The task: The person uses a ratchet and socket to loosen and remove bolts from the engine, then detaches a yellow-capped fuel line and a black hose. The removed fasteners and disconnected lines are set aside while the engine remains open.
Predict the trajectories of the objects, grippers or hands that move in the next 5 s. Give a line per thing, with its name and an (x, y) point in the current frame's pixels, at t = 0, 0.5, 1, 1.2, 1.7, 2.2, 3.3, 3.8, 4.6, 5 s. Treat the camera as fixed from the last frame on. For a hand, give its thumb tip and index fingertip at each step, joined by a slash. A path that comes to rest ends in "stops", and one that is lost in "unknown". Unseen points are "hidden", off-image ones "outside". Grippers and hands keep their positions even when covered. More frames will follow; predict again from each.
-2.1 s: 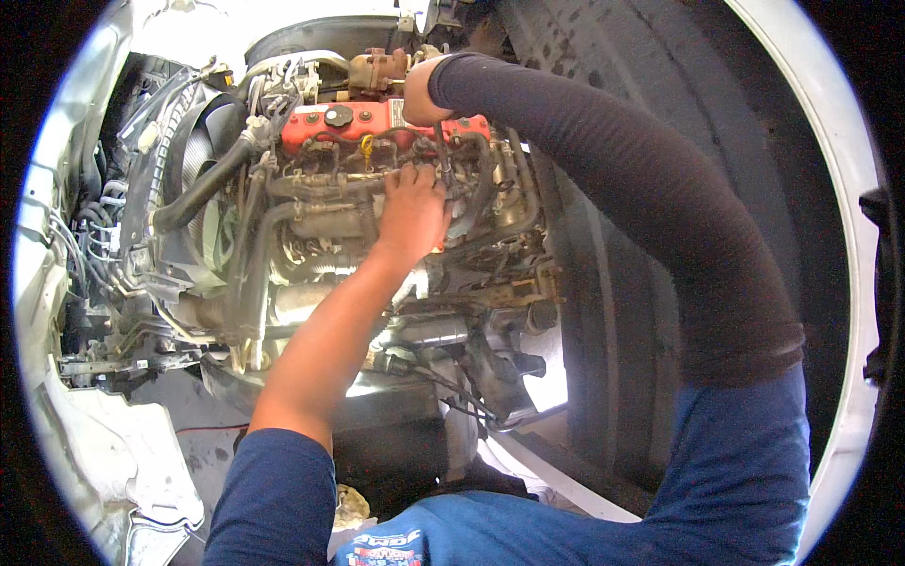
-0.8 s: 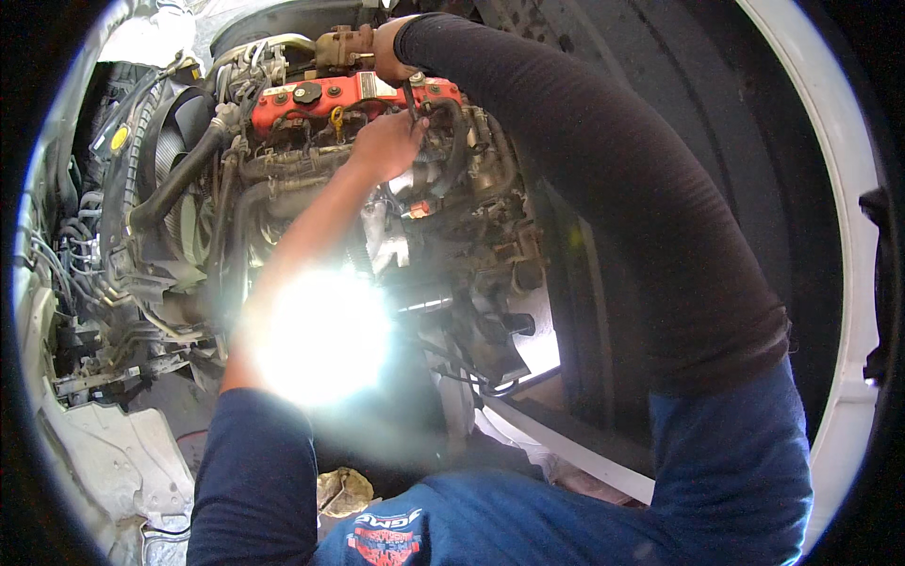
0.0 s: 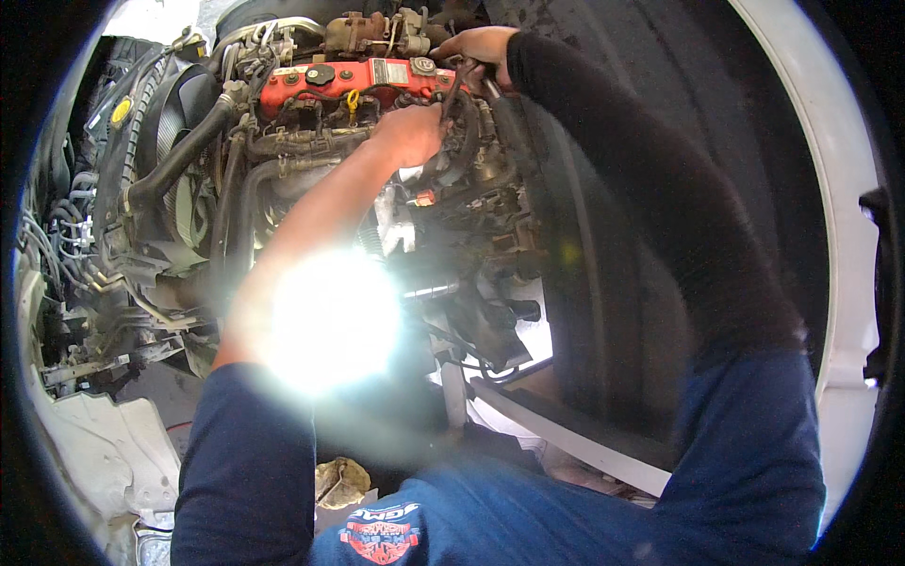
ratchet wrench with extension and socket: (460, 78) (450, 109) (457, 84) (480, 122) (479, 100) (460, 84) (475, 85) (470, 82) (461, 66) (460, 68)
left hand: (445, 124)/(434, 114) (437, 140)/(439, 115) (444, 129)/(435, 118) (442, 132)/(431, 119) (445, 132)/(434, 118) (442, 142)/(424, 112) (404, 160)/(390, 127) (411, 159)/(392, 130) (422, 157)/(401, 111) (423, 149)/(407, 104)
right hand: (430, 54)/(441, 64) (446, 47)/(464, 59) (456, 93)/(442, 69) (432, 74)/(436, 81) (458, 103)/(464, 97) (452, 99)/(449, 83) (468, 88)/(453, 70) (479, 81)/(453, 72) (456, 77)/(457, 52) (450, 85)/(450, 61)

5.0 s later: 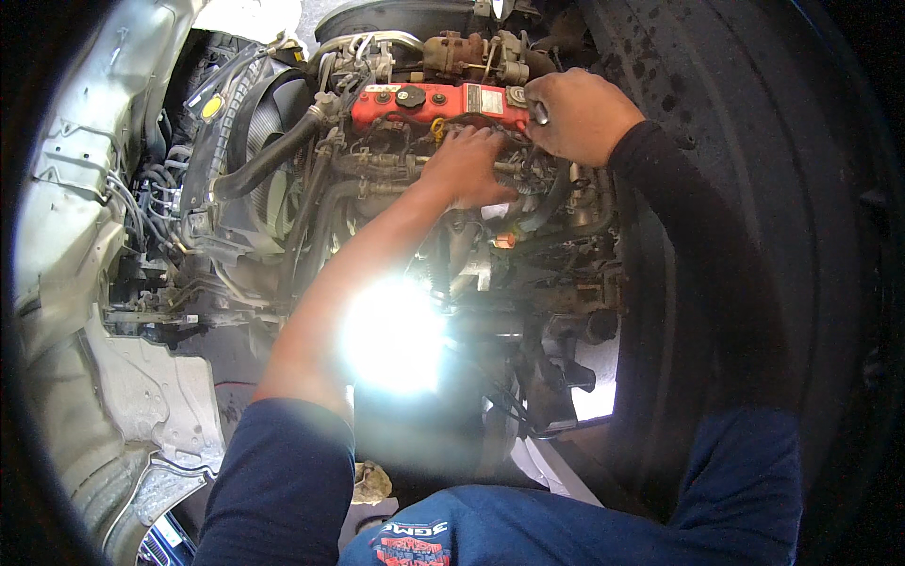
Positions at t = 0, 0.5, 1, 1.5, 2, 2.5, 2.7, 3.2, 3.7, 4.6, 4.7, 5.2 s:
ratchet wrench with extension and socket: (540, 116) (550, 103) (546, 102) (575, 93) (352, 460) (349, 467) (345, 469) stops
small metal bolt: hidden hidden hidden hidden hidden hidden hidden (341, 437) (384, 337) (480, 148) (478, 145) (467, 146)
left hand: (511, 191)/(500, 139) (510, 185)/(503, 148) (519, 182)/(509, 146) (539, 164)/(521, 141) (311, 480)/(300, 469) (319, 472)/(309, 458) (319, 470)/(302, 449) (349, 470)/(333, 441) (423, 228)/(393, 178) (447, 213)/(435, 171) (447, 213)/(436, 170) (450, 207)/(436, 172)
right hand: (537, 129)/(539, 101) (535, 117)/(546, 93) (536, 115)/(555, 86) (572, 77)/(579, 58) (363, 463)/(374, 452) (367, 459)/(378, 436) (363, 470)/(377, 440) (346, 459)/(345, 456) (485, 212)/(476, 209) (483, 153)/(480, 145) (480, 149)/(478, 142) (471, 148)/(463, 132)

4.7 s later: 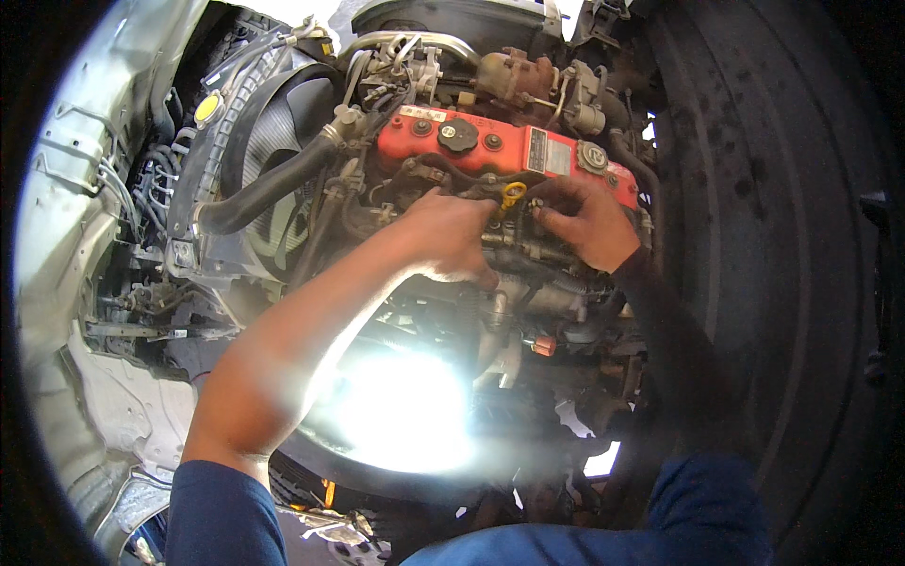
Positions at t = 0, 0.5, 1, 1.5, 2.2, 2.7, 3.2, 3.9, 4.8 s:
left hand: (485, 286)/(478, 224) (490, 282)/(478, 229) (490, 278)/(470, 236) (493, 278)/(474, 234) (492, 271)/(480, 218) stops
right hand: (539, 214)/(536, 200) (528, 212)/(521, 188) (530, 217)/(524, 201) (522, 216)/(534, 204) (521, 208)/(528, 193) (523, 211)/(527, 192) (520, 212)/(520, 191) stops

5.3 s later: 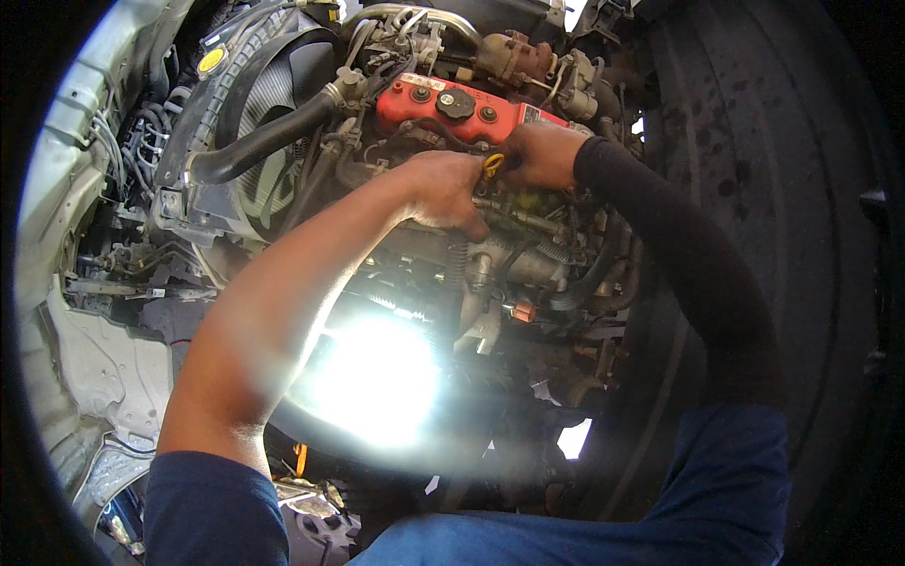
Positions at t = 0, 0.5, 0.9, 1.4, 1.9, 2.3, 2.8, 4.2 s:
left hand: (477, 234)/(473, 191) (478, 234)/(476, 188) (478, 236)/(481, 188) (477, 236)/(481, 187) (478, 235)/(478, 186) (477, 235)/(485, 190) (475, 232)/(490, 178) (477, 236)/(475, 195)

